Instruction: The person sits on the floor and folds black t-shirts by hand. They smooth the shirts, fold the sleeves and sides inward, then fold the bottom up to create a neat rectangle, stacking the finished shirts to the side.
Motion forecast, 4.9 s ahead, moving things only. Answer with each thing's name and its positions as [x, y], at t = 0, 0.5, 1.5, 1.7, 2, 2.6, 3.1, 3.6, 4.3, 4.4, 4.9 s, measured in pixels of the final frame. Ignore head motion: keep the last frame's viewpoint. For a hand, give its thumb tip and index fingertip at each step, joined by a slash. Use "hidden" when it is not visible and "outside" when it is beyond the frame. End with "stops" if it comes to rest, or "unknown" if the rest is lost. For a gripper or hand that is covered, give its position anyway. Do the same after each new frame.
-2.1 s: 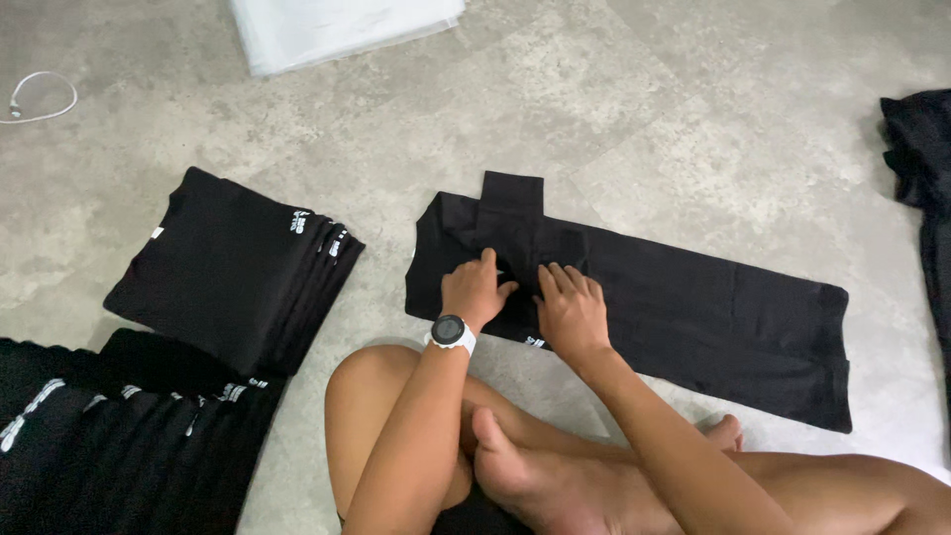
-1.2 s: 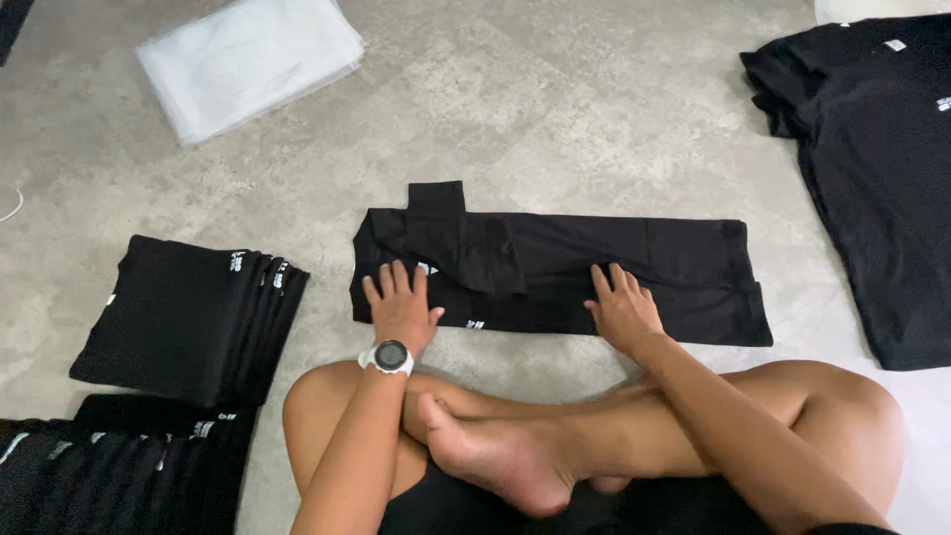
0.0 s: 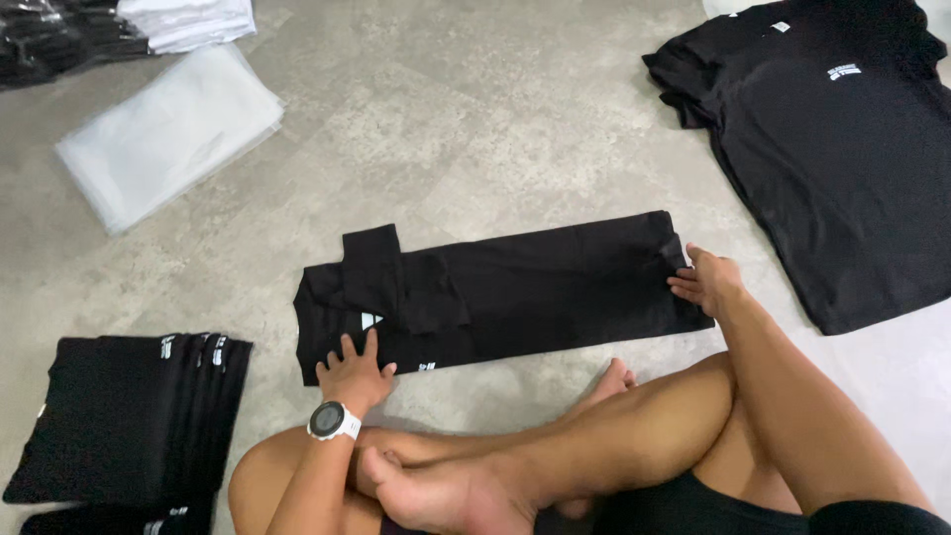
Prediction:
black t-shirt with white logo: [498, 294] [506, 292] [508, 290] [519, 295] [519, 304] [475, 311] [481, 311] [476, 309] stops
left hand: [391, 365]/[369, 333] [484, 306]/[493, 288] [548, 344]/[527, 296] [555, 348]/[535, 300] [582, 322]/[568, 303] [528, 332]/[513, 342] [530, 341]/[521, 335] [527, 341]/[516, 329] [509, 349]/[498, 350] [519, 346]/[501, 346] [498, 354]/[492, 349]
right hand: [690, 245]/[693, 264] [685, 249]/[705, 246] [665, 263]/[691, 274] [681, 257]/[700, 263] [647, 250]/[663, 229] [538, 247]/[533, 233] [529, 238]/[519, 238] [520, 236]/[511, 236] [500, 260]/[499, 232] [507, 263]/[493, 237] [494, 246]/[487, 247]

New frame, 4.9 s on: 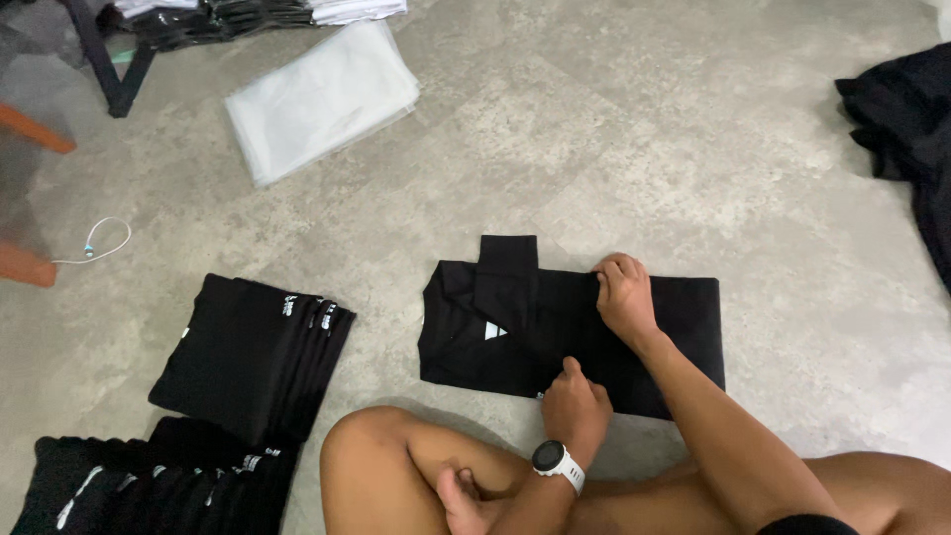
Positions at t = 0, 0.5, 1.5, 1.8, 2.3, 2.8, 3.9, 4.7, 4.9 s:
black t-shirt with white logo: [569, 333] [564, 333] [553, 335] [627, 339] [627, 341] [608, 342] [595, 340] [610, 333] [610, 336]
left hand: [585, 387]/[580, 380] [636, 366]/[632, 320] [642, 370]/[615, 326] [662, 398]/[638, 383] [546, 342]/[559, 351] [573, 304]/[554, 308] [542, 290]/[525, 294] [552, 291]/[538, 298] [544, 288]/[542, 298]
right hand: [604, 271]/[596, 271] [643, 286]/[648, 253] [690, 352]/[708, 353] [774, 313]/[794, 315] [596, 342]/[612, 326] [553, 390]/[581, 361] [536, 434]/[527, 417] [632, 273]/[640, 269] [638, 267]/[652, 276]

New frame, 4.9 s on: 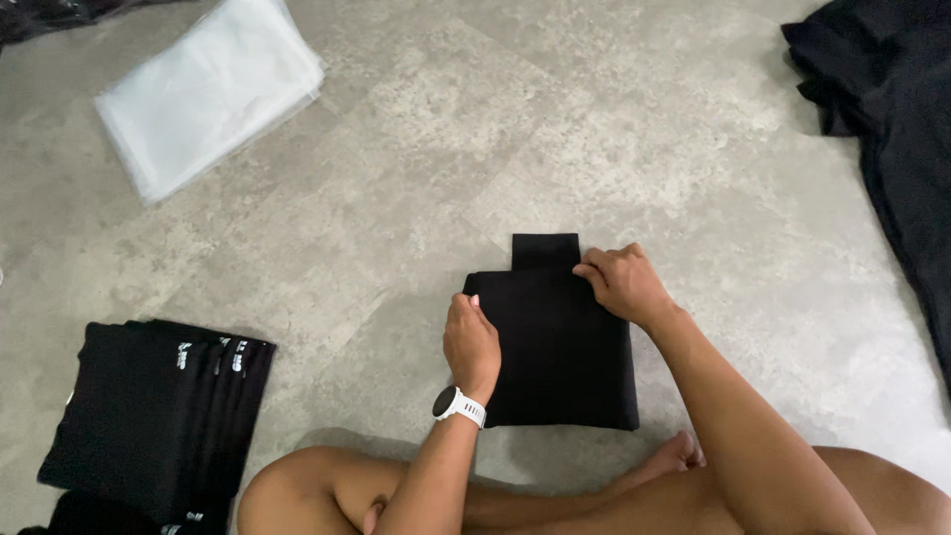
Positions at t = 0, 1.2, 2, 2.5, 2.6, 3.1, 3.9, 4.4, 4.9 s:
black t-shirt with white logo: [551, 346] [533, 348] [529, 347] [454, 371] [461, 361] [506, 328] [556, 348] [560, 352] [566, 355]
left hand: [475, 301]/[475, 310] [499, 315]/[477, 280] [454, 303]/[441, 303] [417, 267]/[410, 260] [450, 232]/[431, 218] [539, 415]/[515, 359] [470, 349]/[458, 355] [476, 352]/[455, 357] [531, 372]/[528, 331]
right hand: [576, 267]/[592, 274] [540, 329]/[566, 282] [486, 419]/[488, 399] [495, 429]/[470, 402] [531, 396]/[509, 369] [588, 350]/[600, 349] [628, 340]/[650, 341] [518, 379]/[562, 334] [566, 363]/[605, 337]

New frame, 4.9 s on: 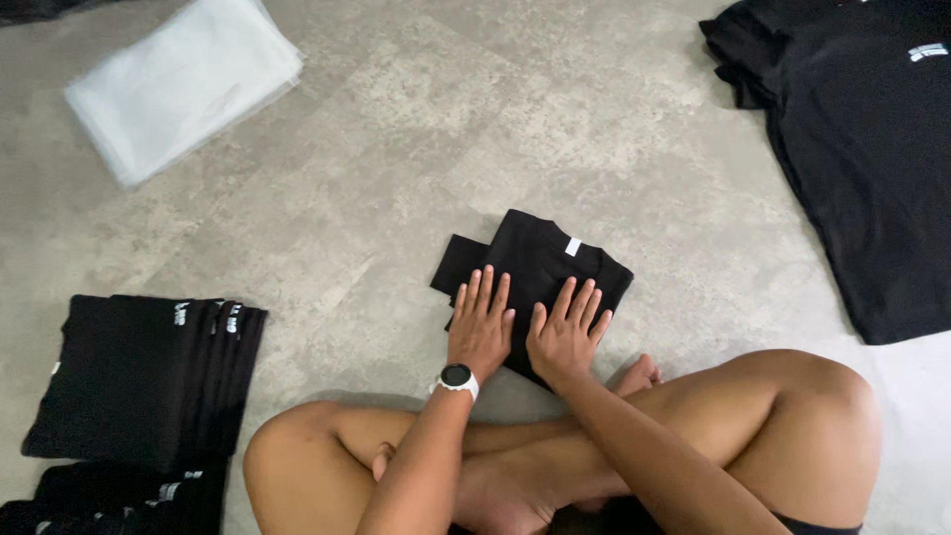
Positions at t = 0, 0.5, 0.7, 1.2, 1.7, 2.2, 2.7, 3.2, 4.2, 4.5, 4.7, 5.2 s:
left hand: [512, 311]/[506, 274] [527, 318]/[492, 289] [538, 319]/[508, 286] [458, 295]/[430, 291] [448, 315]/[419, 313] [509, 326]/[511, 307] [500, 357]/[484, 314] [464, 330]/[462, 330] [468, 314]/[462, 316] stops
right hand: [541, 305]/[573, 281] [549, 286]/[584, 258] [553, 296]/[587, 272] [550, 294]/[590, 272] [556, 300]/[600, 281] [554, 305]/[596, 283] [556, 307]/[593, 284] [591, 299]/[608, 302] [587, 321]/[594, 321] [585, 317]/[592, 319] [598, 312]/[595, 322] [590, 294]/[591, 315]

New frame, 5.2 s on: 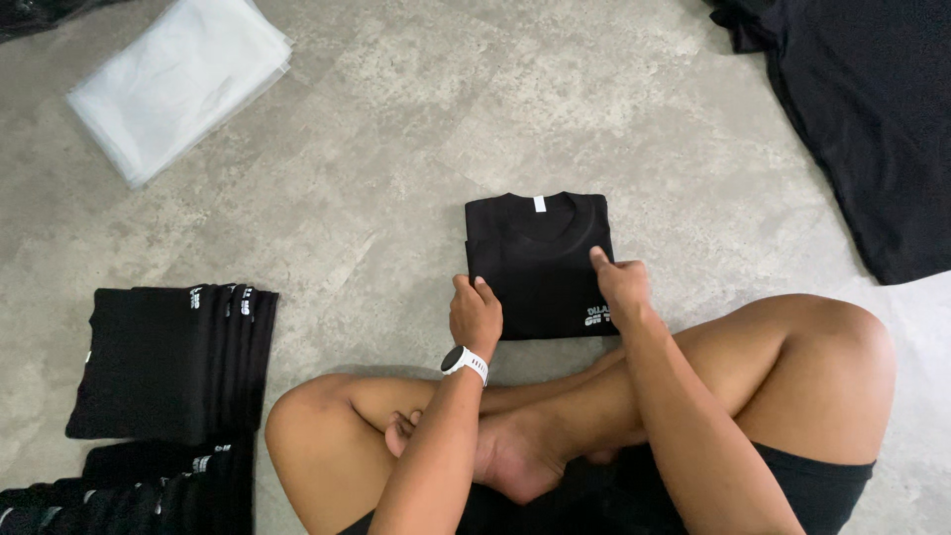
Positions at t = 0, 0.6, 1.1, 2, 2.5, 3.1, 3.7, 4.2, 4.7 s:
black t-shirt with white logo: [539, 267] [543, 271] [543, 272] [549, 276] [555, 276] [498, 285] outside outside outside
left hand: [477, 280]/[475, 287] [481, 283]/[477, 288] [484, 283]/[477, 292] [515, 286]/[498, 256] [506, 292]/[493, 301] [431, 293]/[421, 302] outside outside outside
right hand: [595, 253]/[598, 275] [588, 272]/[616, 276] [607, 262]/[618, 274] [625, 261]/[631, 264] [607, 271]/[627, 278] [554, 270]/[556, 260] outside outside outside

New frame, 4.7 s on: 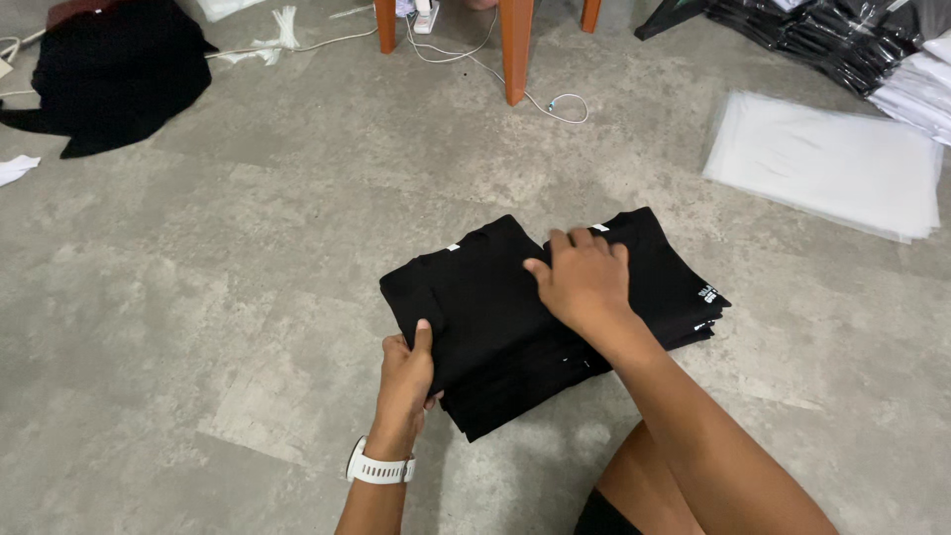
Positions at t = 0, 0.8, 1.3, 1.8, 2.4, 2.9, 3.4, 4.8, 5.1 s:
black t-shirt with white logo: [475, 300] [476, 295] [504, 298] hidden hidden hidden hidden hidden hidden
left hand: [422, 322]/[423, 343] [396, 312]/[392, 299] [377, 335]/[398, 309] outside outside outside outside unknown
right hand: [529, 263]/[554, 237] [469, 330]/[464, 305] [486, 330]/[482, 277] outside outside outside outside outside outside

